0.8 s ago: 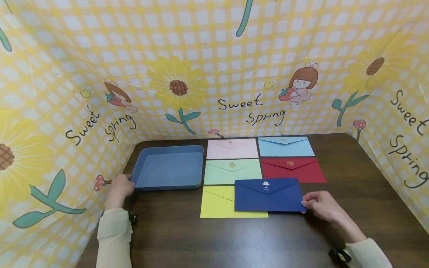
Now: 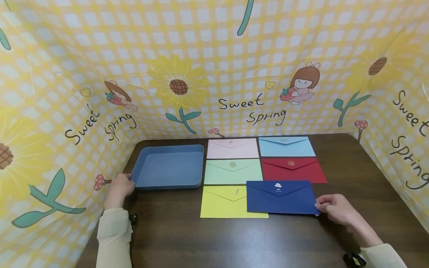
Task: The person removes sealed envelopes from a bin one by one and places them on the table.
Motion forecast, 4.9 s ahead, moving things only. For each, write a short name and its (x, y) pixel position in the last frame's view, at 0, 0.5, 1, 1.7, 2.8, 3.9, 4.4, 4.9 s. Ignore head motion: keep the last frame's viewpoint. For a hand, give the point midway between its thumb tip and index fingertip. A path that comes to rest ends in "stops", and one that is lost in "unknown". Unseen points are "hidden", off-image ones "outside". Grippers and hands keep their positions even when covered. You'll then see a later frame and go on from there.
dark blue envelope: (282, 197) (289, 198) (295, 198) (302, 200) stops
right hand: (307, 204) (314, 206) (321, 207) (328, 207) (331, 208) (330, 209) (330, 208) (318, 203)

